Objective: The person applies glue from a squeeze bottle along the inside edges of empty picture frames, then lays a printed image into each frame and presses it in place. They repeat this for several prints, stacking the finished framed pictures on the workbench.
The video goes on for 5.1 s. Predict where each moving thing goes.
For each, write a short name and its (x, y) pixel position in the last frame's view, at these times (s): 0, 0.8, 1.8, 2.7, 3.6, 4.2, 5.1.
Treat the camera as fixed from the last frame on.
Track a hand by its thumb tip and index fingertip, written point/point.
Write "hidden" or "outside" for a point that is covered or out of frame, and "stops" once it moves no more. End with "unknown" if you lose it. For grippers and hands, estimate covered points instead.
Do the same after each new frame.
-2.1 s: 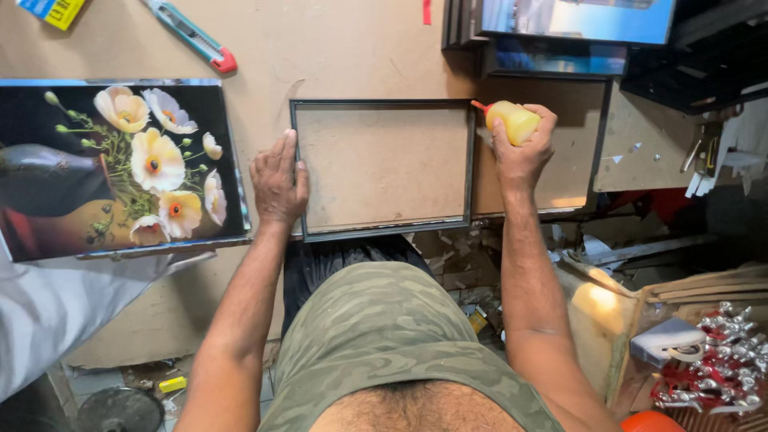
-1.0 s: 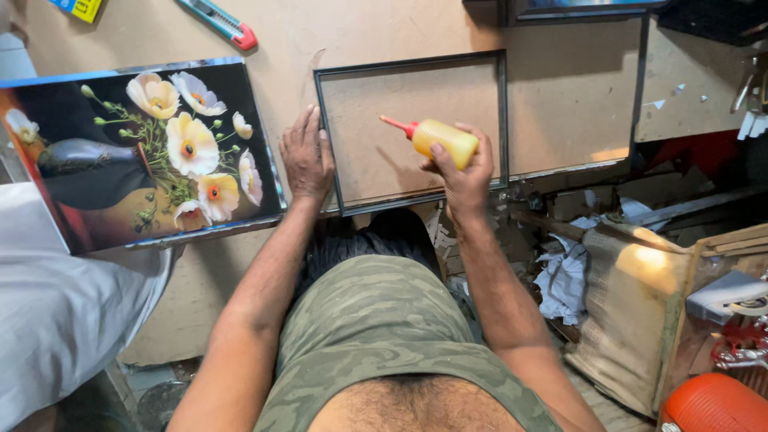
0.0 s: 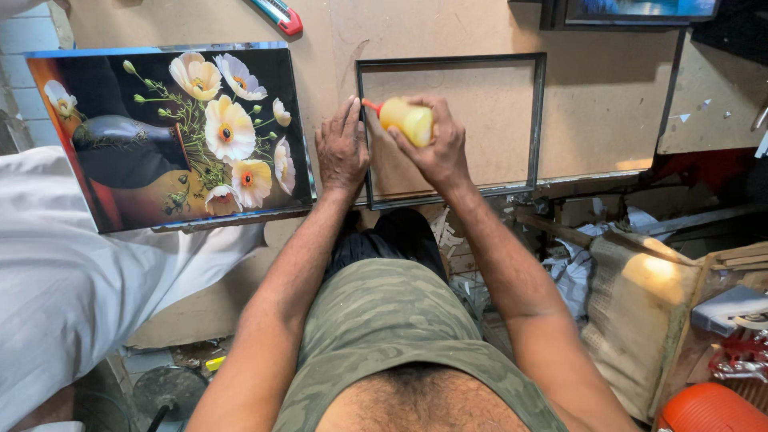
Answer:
yellow glue squeeze bottle with red nozzle: (403, 119) (525, 188) (637, 107) (631, 108) stops
black rectangular picture frame: (451, 130) (457, 128) (485, 116) (485, 116) (485, 116) (485, 116) (502, 118)
print of flowers in a vase: (173, 139) (173, 139) (173, 139) (220, 127) (212, 123) (493, 127) (521, 121)
left hand: (361, 126)/(356, 101) (400, 128)/(396, 102) (418, 221)/(406, 210) (159, 210)/(107, 209) (124, 204)/(104, 199) (421, 207)/(416, 173) (455, 192)/(441, 166)
right hand: (392, 129)/(413, 103) (552, 204)/(570, 178) (678, 137)/(732, 125) (354, 216)/(355, 191) (329, 205)/(329, 174) (591, 191)/(605, 167) (618, 177)/(633, 154)

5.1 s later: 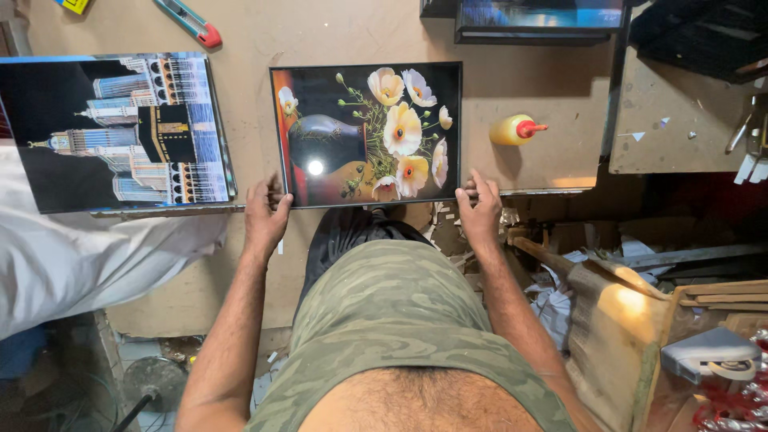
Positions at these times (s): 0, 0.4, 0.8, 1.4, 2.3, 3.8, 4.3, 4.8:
black rectangular picture frame: (367, 134) (373, 130) (349, 126) (347, 141) outside outside stops
print of flowers in a vase: (367, 134) (366, 131) (340, 126) (342, 142) outside outside stops
black rectangular picture frame: hidden hidden hidden hidden hidden outside (404, 76) (349, 133)
left hand: (290, 198)/(274, 173) (283, 197)/(270, 176) (274, 204)/(269, 197) (262, 214)/(268, 187) outside (448, 37)/(434, 20) (280, 110)/(269, 77) (268, 155)/(272, 146)
right hand: (457, 191)/(470, 167) (443, 189)/(447, 173) (403, 194)/(410, 191) (388, 235)/(391, 211) outside outside (421, 201)/(412, 170) (458, 177)/(483, 162)

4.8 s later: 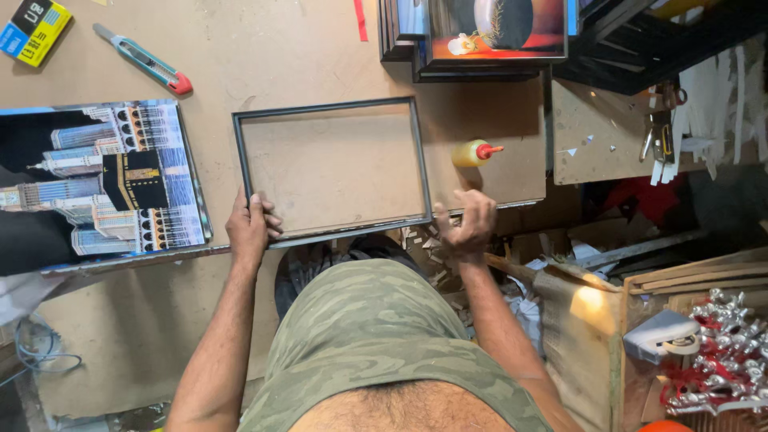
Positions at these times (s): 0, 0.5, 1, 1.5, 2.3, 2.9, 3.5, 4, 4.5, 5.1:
yellow glue squeeze bottle with red nozzle: (473, 154) (474, 150) (397, 149) (294, 128) (412, 120) (426, 162) (406, 217) (304, 136) (298, 190) (390, 220)
left hand: (256, 196)/(259, 187) (278, 194)/(256, 186) (240, 153)/(221, 130) (218, 151)/(201, 127) (237, 151)/(221, 121) (254, 155)/(243, 125) (241, 158)/(229, 132) (222, 152)/(214, 130) (223, 153)/(216, 131) (237, 159)/(229, 136)
right hand: (437, 202)/(458, 187) (453, 142)/(478, 131) (361, 138)/(374, 125) (215, 122)/(230, 93) (365, 103)/(385, 87) (413, 153)/(429, 126) (367, 210)/(390, 192) (249, 130)/(271, 115) (239, 187)/(255, 162) (355, 224)/(370, 201)

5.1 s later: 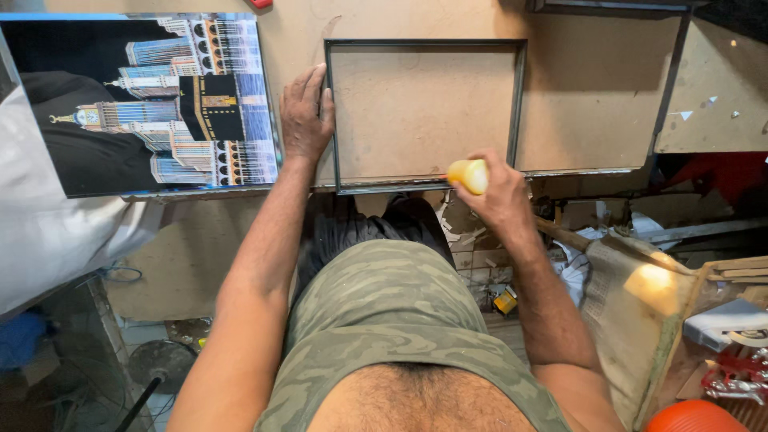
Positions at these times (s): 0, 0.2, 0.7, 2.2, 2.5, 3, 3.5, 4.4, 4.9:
yellow glue squeeze bottle with red nozzle: (468, 176) (535, 177) (501, 148) (603, 140) (601, 119) (541, 83) (574, 103) (570, 108) (570, 108)
black rectangular picture frame: (425, 115) (423, 115) (428, 102) (427, 97) (425, 90) (417, 89) stops
print of Kaaba and clock tower: (146, 104) (146, 104) (146, 104) (146, 104) (146, 104) (146, 104) (159, 92) (178, 93) (161, 91)
left hand: (327, 94)/(322, 66) (338, 90)/(334, 61) (364, 81)/(352, 56) (370, 71)/(360, 46) (358, 70)/(326, 58) (284, 152)/(257, 138) (65, 174)/(31, 165) (75, 181)/(25, 172) (38, 168)/(4, 165)
right hand: (454, 183)/(474, 158) (536, 179)/(558, 157) (544, 152)/(538, 132) (678, 152)/(682, 131) (647, 144)/(694, 104) (557, 124)/(599, 78) (540, 105)/(606, 81) (232, 187)/(242, 164) (196, 181)/(208, 145)

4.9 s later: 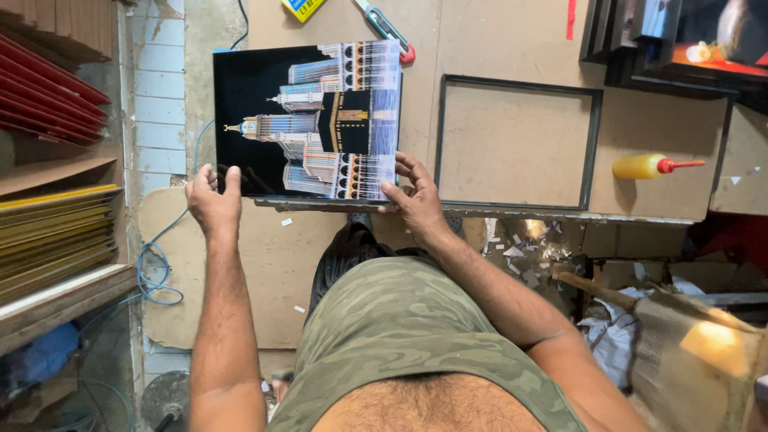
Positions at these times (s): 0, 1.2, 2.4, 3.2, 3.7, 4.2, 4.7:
black rectangular picture frame: (517, 144) (518, 151) (523, 149) (520, 151) (524, 151) (523, 147) (535, 148)
print of Kaaba and clock tower: (307, 124) (528, 150) (529, 148) (524, 151) (530, 151) (528, 147) (541, 148)
left hand: (236, 167)/(208, 162) (489, 175)/(478, 153) (481, 193)/(464, 176) (471, 195)/(459, 178) (525, 123)/(505, 84) (494, 182)/(466, 153) (481, 175)/(474, 163)
right hand: (386, 186)/(392, 159) (639, 196)/(649, 170) (628, 197)/(623, 186) (617, 196)/(622, 187) (610, 125)/(654, 88) (623, 183)/(659, 171) (669, 208)/(655, 197)

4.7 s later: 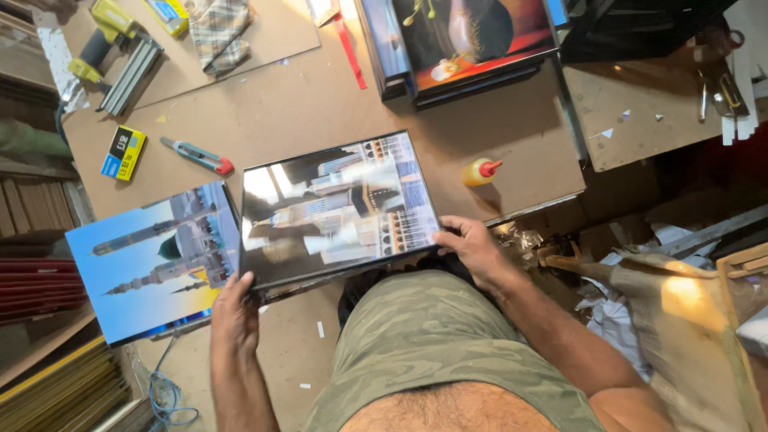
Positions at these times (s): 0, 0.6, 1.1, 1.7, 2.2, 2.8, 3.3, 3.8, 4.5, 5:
yellow glue squeeze bottle with red nozzle: (479, 173) (479, 173) (479, 173) (479, 173) (479, 173) (479, 173) (480, 172) (416, 173) (307, 172) (302, 171)
black rectangular picture frame: (337, 210) outside (468, 11) stops
print of Kaaba and clock tower: (337, 210) outside outside stops
black rectangular picture frame: hidden hidden hidden outside outside (342, 203) (344, 211) (334, 208) (317, 207) (320, 204)
left hand: (252, 275)/(254, 262) (414, 37)/(410, 25) (408, 38)/(378, 38) (381, 161)/(371, 156) (477, 119)/(458, 76) (268, 267)/(265, 254) (297, 269)/(275, 263) (271, 225)/(252, 207) (264, 219)/(244, 201) (265, 219)/(243, 198)
right hand: (436, 236)/(427, 227) outside outside outside (571, 156)/(568, 133) (536, 190)/(552, 165) (440, 180)/(463, 161) (362, 198)/(384, 171) (258, 190)/(263, 162) (253, 185)/(258, 161)

